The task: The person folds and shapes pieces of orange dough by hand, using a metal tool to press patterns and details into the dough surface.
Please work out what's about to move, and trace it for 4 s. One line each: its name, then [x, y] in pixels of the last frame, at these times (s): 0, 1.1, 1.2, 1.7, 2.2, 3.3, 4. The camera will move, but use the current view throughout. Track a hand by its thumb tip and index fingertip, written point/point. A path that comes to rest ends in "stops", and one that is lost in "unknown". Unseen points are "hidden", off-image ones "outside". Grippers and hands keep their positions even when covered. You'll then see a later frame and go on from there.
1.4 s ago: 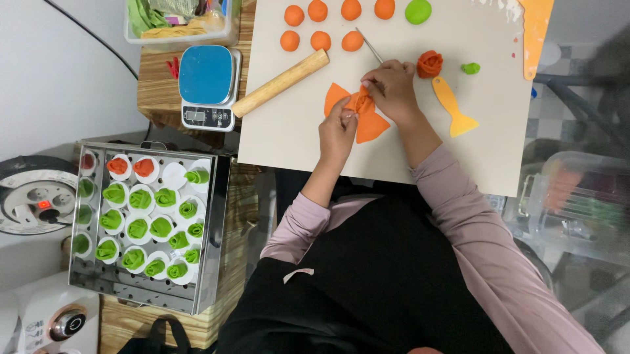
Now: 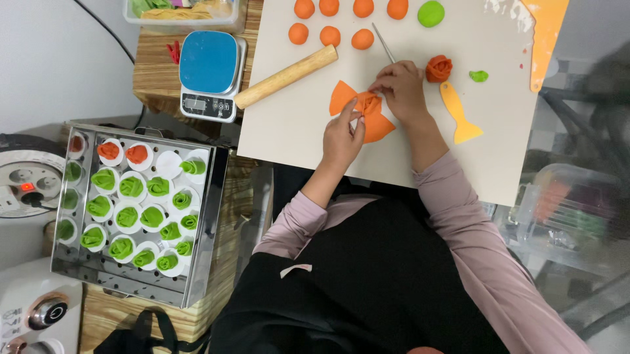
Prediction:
thin metal rod: [386, 48] [386, 48] [386, 48] [386, 48] [391, 55] [395, 67] [394, 65]
left hand: [361, 119]/[356, 100] [369, 127]/[354, 100] [369, 127]/[353, 100] [376, 130]/[354, 100] [376, 137]/[353, 104] stops
right hand: [381, 84]/[370, 90] [382, 82]/[373, 93] [383, 79]/[373, 89] [392, 79]/[388, 64] [391, 74]/[388, 72] [401, 77]/[402, 75] [403, 78]/[414, 79]

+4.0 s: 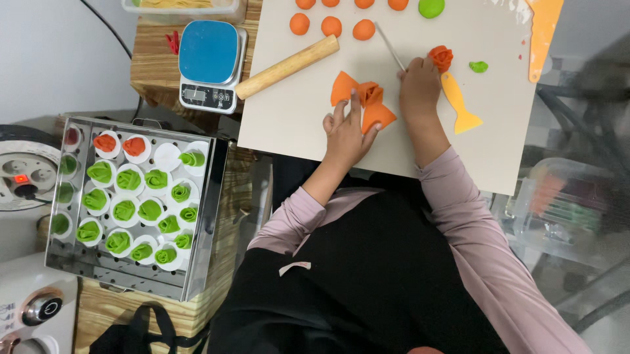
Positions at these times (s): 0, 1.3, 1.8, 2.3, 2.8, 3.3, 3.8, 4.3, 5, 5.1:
thin metal rod: [396, 57] [414, 60] [412, 58] [416, 56] [414, 55] [415, 59] [421, 59] stops
left hand: [380, 125]/[353, 93] [370, 115]/[348, 86] [374, 106]/[351, 81] [376, 108]/[352, 85] [374, 111]/[351, 86] [377, 113]/[355, 89] [379, 118]/[353, 93] [373, 120]/[349, 95] stops
right hand: [404, 71]/[415, 71] [391, 68]/[395, 67] [387, 65]/[392, 66] [391, 63]/[393, 65] [389, 65]/[393, 67] [393, 66]/[395, 67] [400, 65]/[402, 65] stops

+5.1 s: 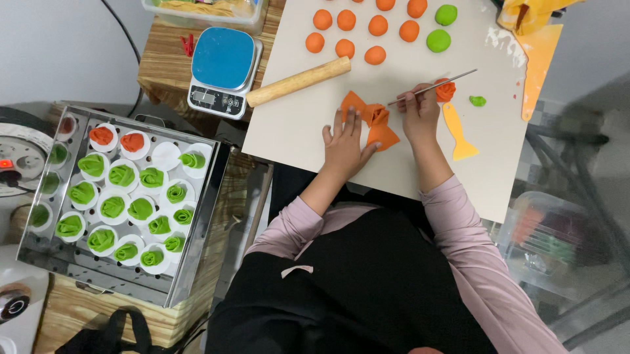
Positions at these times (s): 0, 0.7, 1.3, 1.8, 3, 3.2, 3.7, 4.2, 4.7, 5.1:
thin metal rod: [432, 87] [432, 87] [432, 87] [433, 87] [434, 87] [434, 87] [447, 77] [365, 103] stops
left hand: [380, 143]/[358, 115] [381, 141]/[357, 115] [377, 138]/[354, 113] [377, 137]/[350, 112] [367, 138]/[348, 120] [368, 139]/[352, 121] [368, 140]/[354, 118] [363, 136]/[340, 105] [379, 152]/[352, 116] [375, 136]/[339, 106]
right hand: [412, 91]/[412, 92] [412, 91]/[412, 91] [412, 92]/[412, 91] [413, 92]/[413, 92] [413, 91]/[415, 91] [414, 90]/[415, 90] [429, 90]/[422, 93] [382, 89]/[373, 92] [391, 103]/[372, 91] [389, 101]/[366, 87]

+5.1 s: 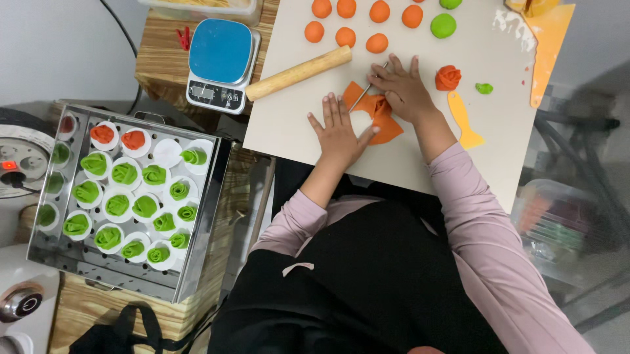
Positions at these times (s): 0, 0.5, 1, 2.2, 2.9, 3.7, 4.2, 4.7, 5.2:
thin metal rod: [365, 91] [367, 89] [363, 88] [361, 80] [354, 66] stops
left hand: [378, 127]/[340, 97] [390, 132]/[353, 101] [382, 117]/[345, 89] [376, 110]/[352, 78] [350, 90]/[351, 79] [354, 81]/[352, 83] [354, 82]/[358, 76] [354, 83]/[355, 77] [360, 88]/[362, 83]
right hand: [392, 91]/[368, 77] [392, 87]/[371, 75] [387, 88]/[370, 71] [382, 82]/[370, 68] [391, 74]/[388, 68] [397, 73]/[396, 70] [389, 129]/[385, 127] [347, 115]/[368, 119] [371, 121]/[373, 123]

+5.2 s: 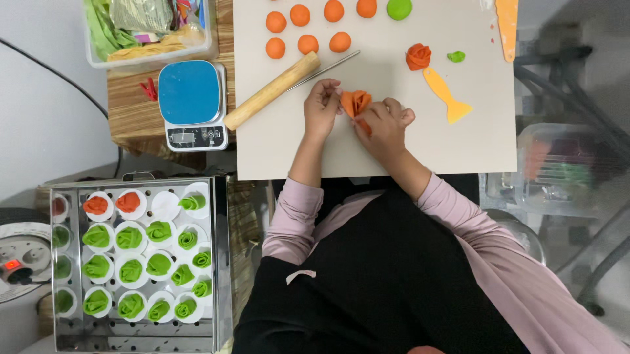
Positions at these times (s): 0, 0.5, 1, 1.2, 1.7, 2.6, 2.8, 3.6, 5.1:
thin metal rod: [324, 70] [324, 70] [324, 70] [324, 70] [324, 70] [324, 70] [324, 70] [324, 70] [371, 113]
left hand: [338, 90]/[338, 84] [335, 95]/[339, 89] [333, 95]/[337, 87] [335, 98]/[338, 91] [340, 99]/[340, 95] [329, 89]/[328, 82] [326, 86]/[322, 77] [392, 156]/[370, 121] [390, 146]/[347, 116]
right hand: [358, 120]/[361, 121] [360, 119]/[362, 118] [358, 120]/[358, 118] [361, 118]/[361, 116] [369, 114]/[368, 111] [352, 122]/[355, 120] [341, 136]/[344, 134] [386, 134]/[387, 112] [386, 103]/[380, 91]

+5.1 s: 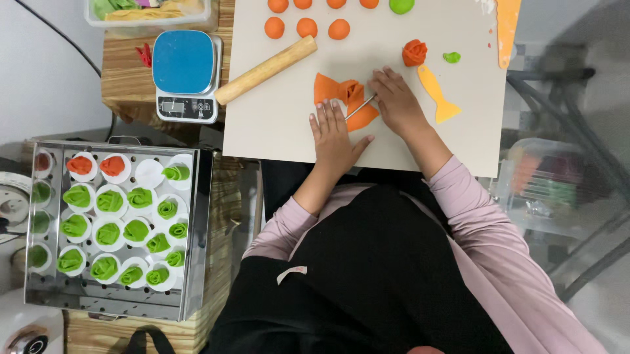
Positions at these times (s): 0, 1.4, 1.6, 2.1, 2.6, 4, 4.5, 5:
thin metal rod: [361, 106] [367, 120] [365, 119] [367, 122] [369, 127] [413, 124] [410, 102] [420, 94]
left hand: [374, 140]/[335, 105] [377, 162]/[347, 120] [378, 157]/[345, 116] [376, 166]/[350, 125] [370, 170]/[352, 132] [371, 133]/[368, 129] [367, 123]/[363, 126] [366, 120]/[361, 118]
right hand: [375, 97]/[370, 84] [385, 132]/[385, 105] [380, 131]/[380, 100] [381, 141]/[382, 109] [382, 150]/[385, 118] [443, 112]/[445, 113] [440, 88]/[440, 82] [376, 110]/[377, 106]

